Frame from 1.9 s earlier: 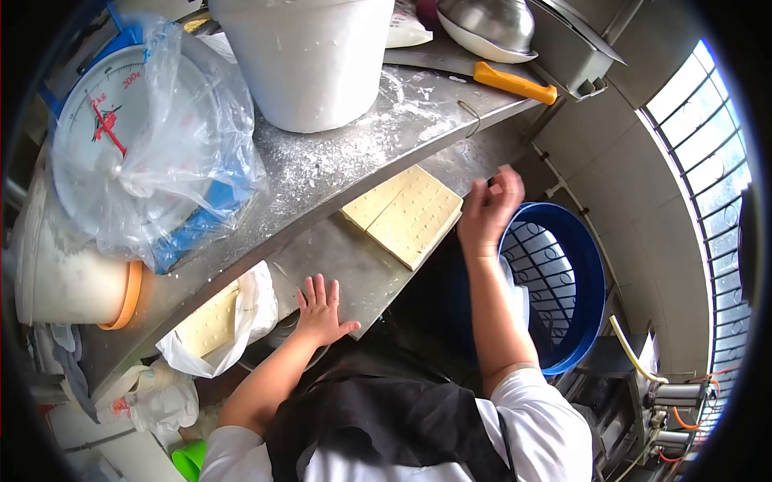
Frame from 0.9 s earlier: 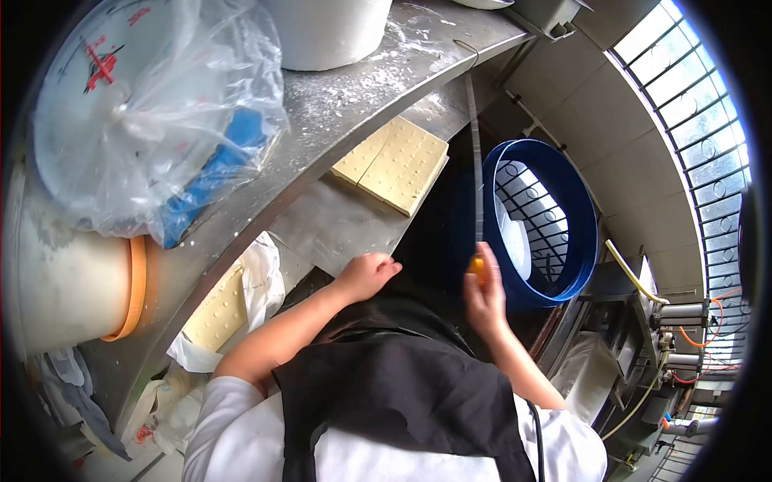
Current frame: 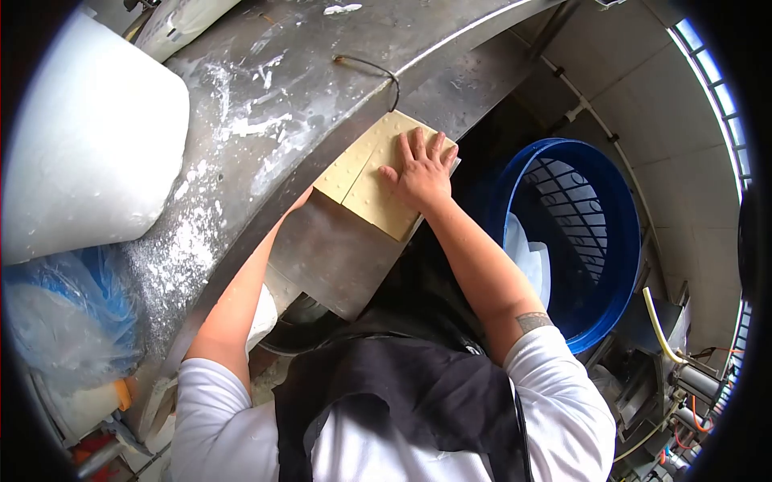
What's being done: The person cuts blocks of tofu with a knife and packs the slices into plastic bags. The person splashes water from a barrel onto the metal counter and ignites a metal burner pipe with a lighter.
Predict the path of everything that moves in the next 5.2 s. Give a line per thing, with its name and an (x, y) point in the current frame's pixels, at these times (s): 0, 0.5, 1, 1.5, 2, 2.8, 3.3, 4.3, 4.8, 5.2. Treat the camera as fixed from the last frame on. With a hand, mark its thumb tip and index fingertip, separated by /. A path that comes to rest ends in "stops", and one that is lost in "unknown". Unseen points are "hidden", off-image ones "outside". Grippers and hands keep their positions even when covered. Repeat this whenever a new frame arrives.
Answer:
long knife with orange handle: (317, 200) (298, 196) (255, 257) (354, 178) (360, 166) (324, 247) (383, 200) (270, 271) (293, 220) (293, 220)
long tofu slice: hidden hidden hidden hidden hidden hidden (380, 176) (380, 176) (379, 180) (310, 241)
left hand: (311, 161)/(302, 168) (294, 205)/(284, 209) (243, 281)/(233, 285) (342, 201)/(330, 209) (348, 186)/(339, 191) (306, 283)/(295, 290) (373, 225)/(362, 229) (272, 273)/(275, 284) (342, 299)/(319, 280) (332, 303)/(317, 282)
right hand: (386, 165)/(405, 131) (385, 165)/(401, 133) (385, 169)/(402, 134) (387, 157)/(412, 118) (386, 158)/(410, 118) (435, 148)/(453, 133) (436, 149)/(448, 133) (401, 128)/(421, 107) (380, 144)/(390, 120) (324, 206)/(331, 158)

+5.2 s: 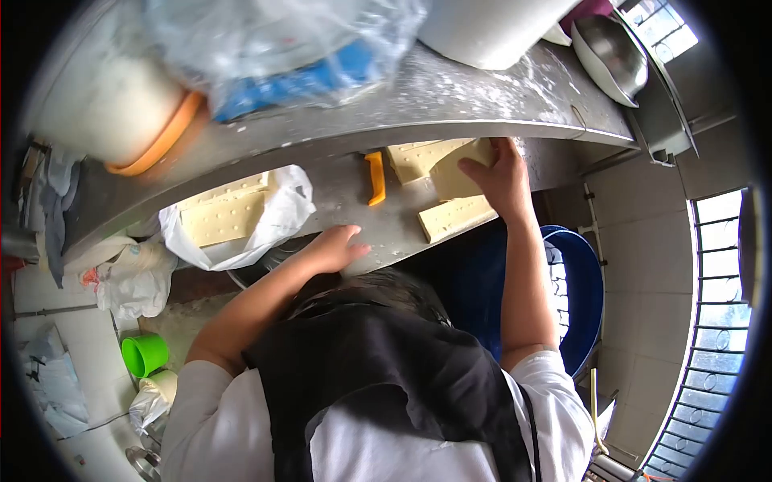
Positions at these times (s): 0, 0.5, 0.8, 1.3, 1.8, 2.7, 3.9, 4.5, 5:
long tofu slice: (458, 171) (229, 231) (204, 224) (154, 218) stops
white plastic bag of tofu: (235, 219) (235, 219) (235, 219) (228, 224) (208, 228) (230, 220) (167, 239) (159, 248) (207, 222)
left hand: (368, 249)/(358, 227) (201, 215)/(200, 193) (182, 222)/(173, 213) (164, 219)/(156, 208) (143, 176)/(150, 165) (182, 218)/(181, 212) (78, 185)/(87, 165) (115, 227)/(105, 212) (182, 217)/(152, 188)
right hand: (467, 161)/(485, 139) (304, 195)/(313, 177) (249, 209)/(268, 183) (295, 174)/(303, 174) (266, 88)/(260, 78) (239, 173)/(247, 158) (238, 90)/(234, 70) (191, 156)/(187, 142) (217, 173)/(230, 155)

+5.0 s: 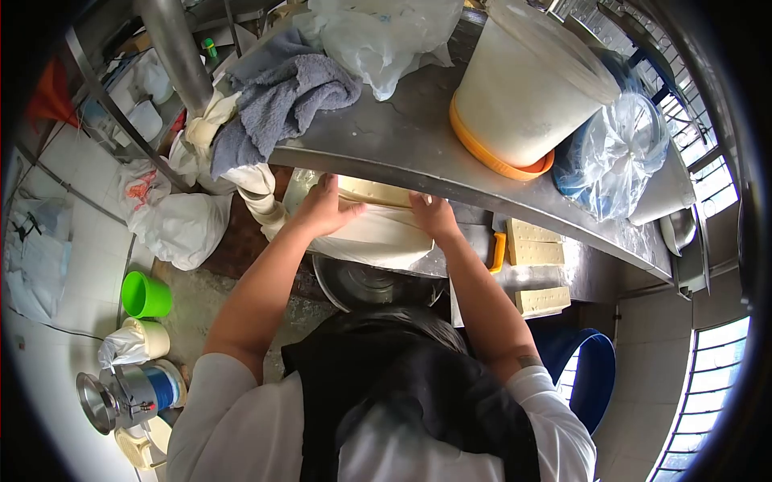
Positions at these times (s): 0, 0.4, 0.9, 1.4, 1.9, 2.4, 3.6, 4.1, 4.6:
left hand: (363, 206)/(336, 159) (347, 232)/(342, 175) (354, 232)/(353, 176) (366, 149)/(368, 131) (365, 186)/(367, 184) (372, 199)/(371, 196) (392, 198)/(393, 198) (386, 200)/(390, 194) (372, 199)/(365, 199)
right hand: (412, 189)/(420, 180) (394, 200)/(399, 178) (401, 188)/(408, 174) (366, 161)/(370, 164) (400, 148)/(405, 141) (392, 185)/(391, 187) (397, 199)/(397, 201) (391, 207)/(390, 209) (393, 208)/(397, 212)

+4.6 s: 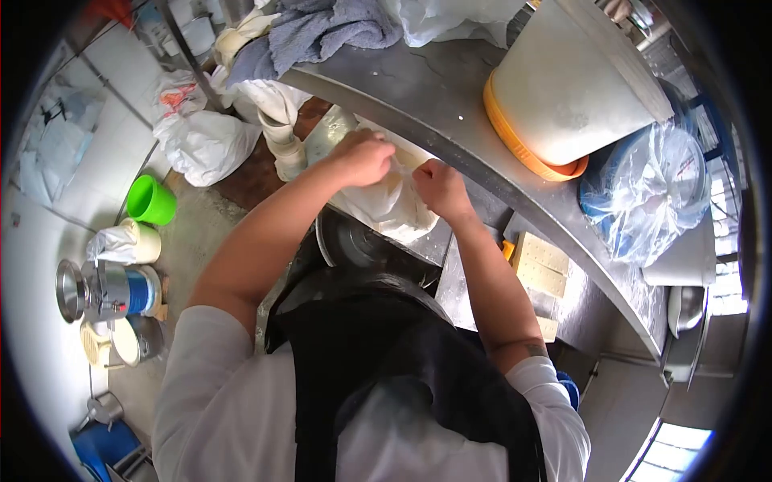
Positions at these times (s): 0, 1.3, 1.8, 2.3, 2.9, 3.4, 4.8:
white plastic bag of tofu: (388, 190) (381, 184) (190, 325) (127, 384) outside hidden outside
left hand: (388, 159)/(382, 157) (224, 444)/(231, 445) (198, 470)/(206, 471) outside outside outside outside
right hand: (406, 175)/(410, 180) (366, 157)/(378, 150) (179, 281)/(187, 271) (125, 384)/(127, 377) outside unknown

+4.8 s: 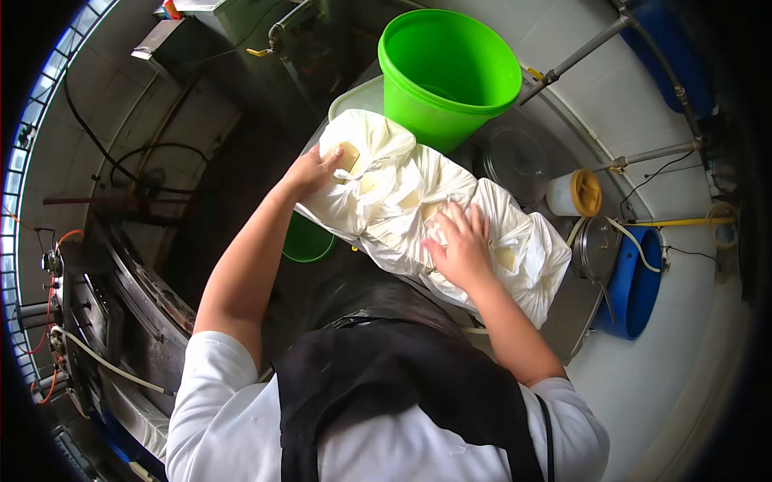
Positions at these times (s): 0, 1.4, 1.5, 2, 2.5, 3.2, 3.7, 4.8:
green plastic bucket: (446, 80) (446, 80) (428, 59) (400, 45) (405, 44) (447, 12) (440, 52) (424, 54)
white plastic tray: (359, 101) (359, 101) (359, 101) (359, 101) (368, 120) (386, 58) (425, 114) (425, 114)
left hand: (344, 150)/(327, 150) (327, 166)/(304, 148) (337, 173)/(313, 160) (320, 155)/(316, 160) (321, 132)/(315, 135) (338, 26)/(336, 37) (343, 87)/(329, 100) (409, 292)/(401, 255)
right hand: (425, 238)/(441, 208) (476, 88)/(476, 100) (459, 60)/(463, 70) (450, 44)/(448, 49) (452, 41)/(446, 49) (521, 20)/(506, 21) (479, 62)/(491, 60) (483, 315)/(497, 291)

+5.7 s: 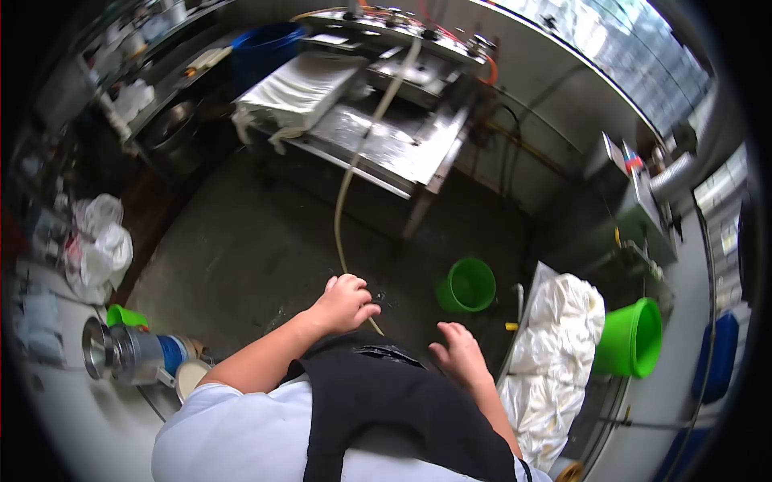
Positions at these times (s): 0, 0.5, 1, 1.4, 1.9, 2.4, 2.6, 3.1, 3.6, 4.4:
white cheesecloth: (299, 90) (299, 90) (299, 90) (296, 94) (290, 75) outside (242, 13) (188, 70) (152, 143) (122, 284)
left hand: (376, 304)/(365, 297) (223, 282)/(220, 284) (181, 218)/(180, 220) (169, 171)/(167, 174) (181, 133)/(180, 136) (185, 103)/(188, 102) (183, 78)/(186, 70) (160, 92)/(159, 92) (133, 171)/(129, 171) (110, 291)/(110, 302)
right hand: (433, 344)/(442, 321) (284, 276)/(289, 260) (242, 155)/(246, 140) (266, 102)/(293, 86) (286, 30)/(286, 31) outside outside (182, 18)/(183, 18) (151, 109)/(149, 112) (163, 167)/(167, 166)

